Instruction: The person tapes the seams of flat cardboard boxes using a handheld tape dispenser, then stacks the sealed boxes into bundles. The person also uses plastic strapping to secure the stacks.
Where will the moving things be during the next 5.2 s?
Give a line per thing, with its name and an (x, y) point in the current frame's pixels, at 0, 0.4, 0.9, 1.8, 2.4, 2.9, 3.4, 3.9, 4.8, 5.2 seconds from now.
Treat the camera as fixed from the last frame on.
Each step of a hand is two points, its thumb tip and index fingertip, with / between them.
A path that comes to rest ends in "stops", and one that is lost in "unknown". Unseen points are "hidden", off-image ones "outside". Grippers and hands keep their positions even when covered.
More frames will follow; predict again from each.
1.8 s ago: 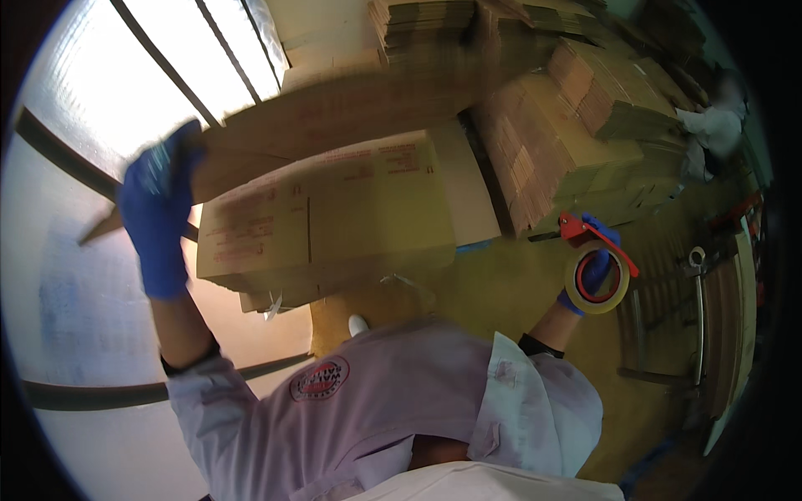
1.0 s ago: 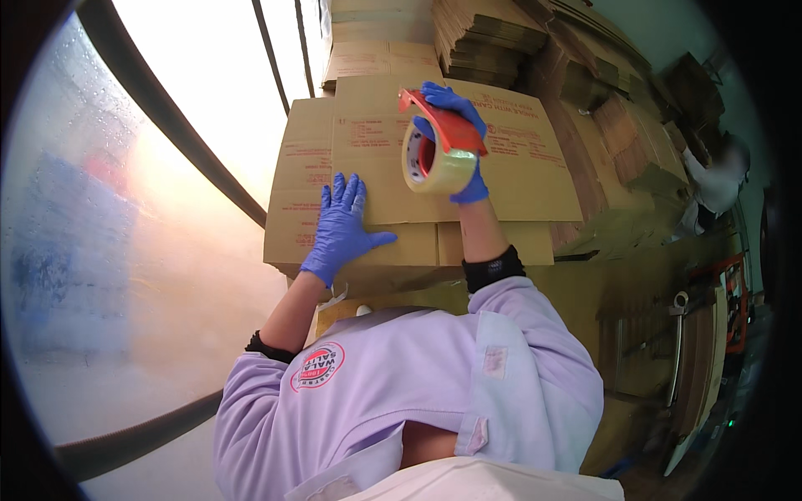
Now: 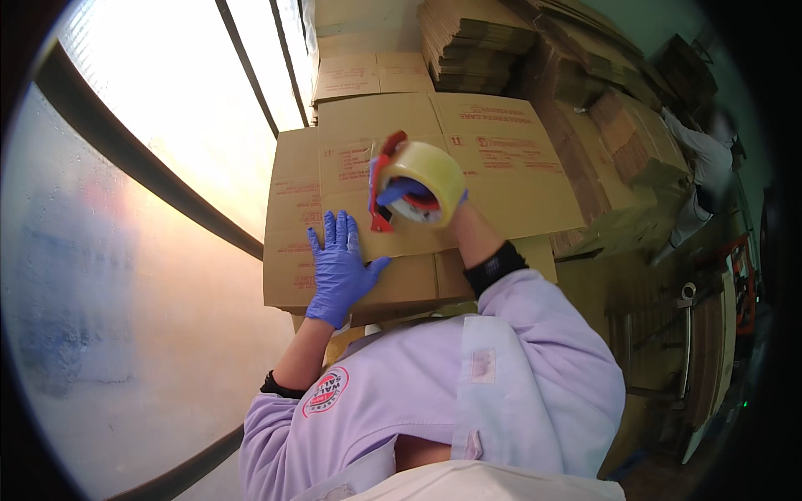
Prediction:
red tape dispenser with clear tape roll: (416, 183) (542, 267) (529, 257) (501, 187) (510, 199) (569, 238) (510, 200) (507, 256) (645, 335) (632, 303)
flat cardboard box with red print: (449, 169) (402, 113) (388, 79) stops
flat cardboard box with red print: (301, 215) (301, 215) (301, 215) (301, 215) (301, 215) (363, 208) (355, 211) (355, 211) (397, 210) (454, 122)
flat cardboard box with red print: hidden hidden hidden hidden hidden (517, 223) (517, 223) (517, 223) (548, 205) (460, 110)
left hand: (383, 259)/(346, 217) (325, 172)/(300, 141) (307, 123)/(290, 106) (469, 302)/(441, 235) unknown
right hand: (395, 193)/(384, 173) (531, 254)/(520, 245) (513, 249)/(506, 243) (482, 165)/(493, 159) (498, 204)/(494, 190) (556, 208)/(568, 198) (503, 170)/(507, 163) (489, 232)/(500, 225) (659, 338)/(657, 316) (649, 295)/(642, 279)

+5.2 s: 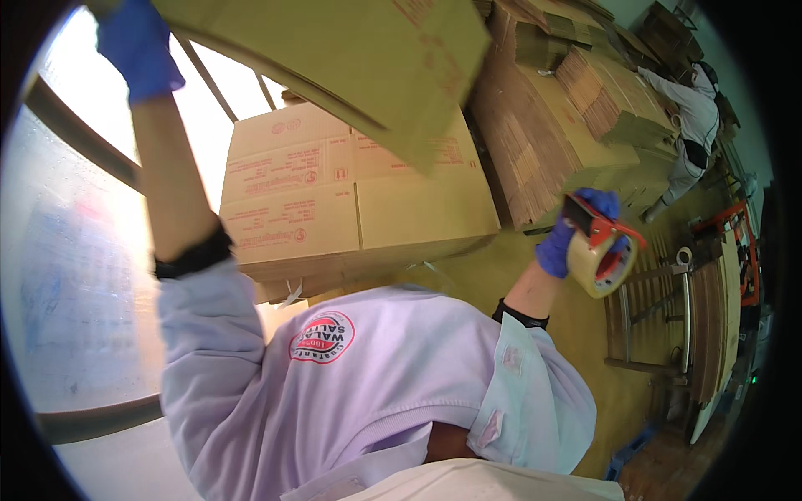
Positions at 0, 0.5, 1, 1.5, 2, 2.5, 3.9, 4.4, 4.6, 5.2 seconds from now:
red tape dispenser with clear tape roll: (601, 250) (501, 209) (483, 147) (505, 207) (478, 146) (492, 156) (584, 230) (574, 273) (592, 251) (595, 283)
flat cardboard box with red print: (320, 56) (465, 135) (465, 135) (465, 135) (465, 135) (465, 135) (465, 154) (425, 224) (426, 184) (347, 38)
flat cardboard box with red print: (376, 63) (314, 167) (322, 167) (322, 167) (322, 167) (322, 167) (318, 171) (400, 143) (401, 122) (348, 32)
left hand: outside (221, 234)/(194, 251) (450, 252)/(425, 186) unknown
right hand: (622, 239)/(611, 222) (497, 186)/(476, 184) (474, 122)/(480, 115) (485, 182)/(493, 174) (462, 129)/(470, 124) (477, 158)/(475, 142) (572, 209)/(569, 194) (564, 273)/(539, 229) (592, 255)/(563, 178) (598, 268)/(580, 208)

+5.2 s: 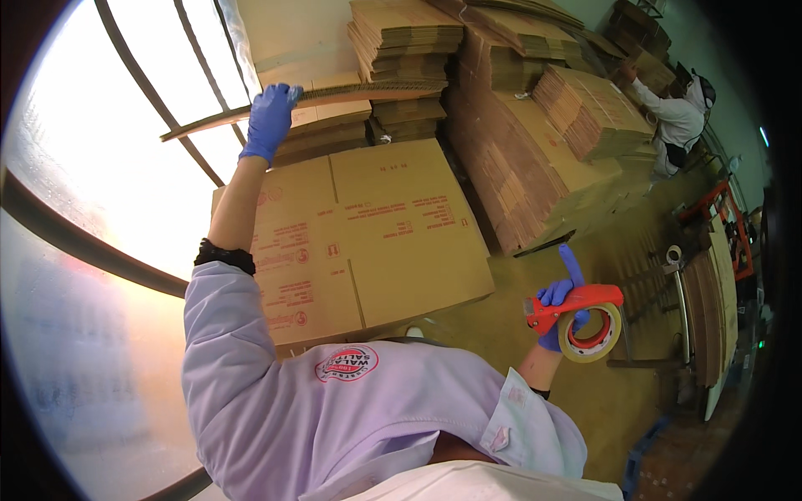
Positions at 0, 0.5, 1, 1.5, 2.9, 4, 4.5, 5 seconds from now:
red tape dispenser with clear tape roll: (584, 323) (526, 275) (420, 205) (429, 211) (449, 276) (521, 303) (536, 329) (555, 336)
flat cardboard box with red print: (320, 91) (315, 108) stops
flat cardboard box with red print: (348, 235) (348, 235) (348, 235) (348, 235) (348, 235) (303, 247) (306, 248) (310, 248)
flat cardboard box with red print: hidden hidden hidden hidden (434, 213) (434, 213) (452, 240) (462, 242)
left hand: (291, 100)/(298, 88) (378, 263)/(354, 217) (419, 314)/(382, 260) (414, 311)/(373, 258) (410, 306)/(381, 262) (419, 322)/(419, 278) (416, 330)/(423, 285) (424, 336)/(425, 281)
right hand: (586, 312)/(566, 250) (509, 252)/(507, 222) (403, 185)/(408, 179) (420, 202)/(413, 197) (429, 247)/(431, 247) (498, 317)/(484, 291) (517, 330)/(516, 309) (541, 342)/(509, 299)

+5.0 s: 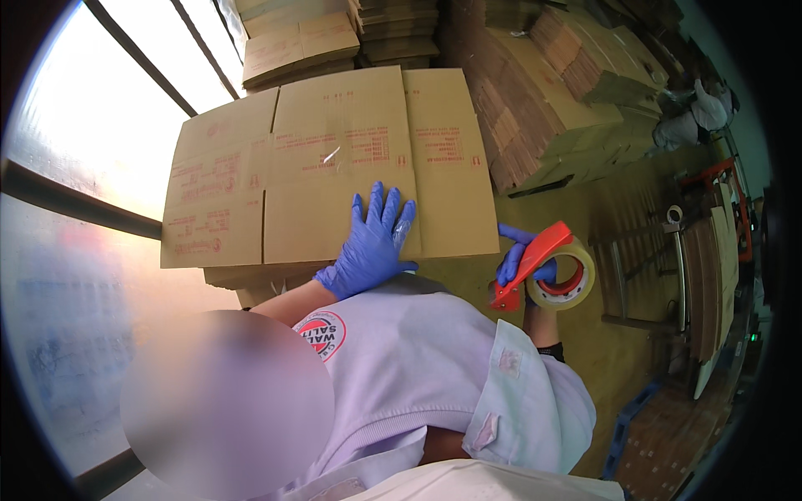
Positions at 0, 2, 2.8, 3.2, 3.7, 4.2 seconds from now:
red tape dispenser with clear tape roll: (550, 269) (540, 188) (483, 189) (489, 185) (422, 124) (437, 137)
flat cardboard box with red print: (283, 169) hidden (425, 128) stops
flat cardboard box with red print: (449, 163) hidden (276, 162) stops
right hand: (535, 275)/(500, 226) (556, 179)/(487, 113) (480, 168)/(436, 147) (481, 159)/(459, 149) (413, 105)/(416, 106) (424, 140)/(413, 132)

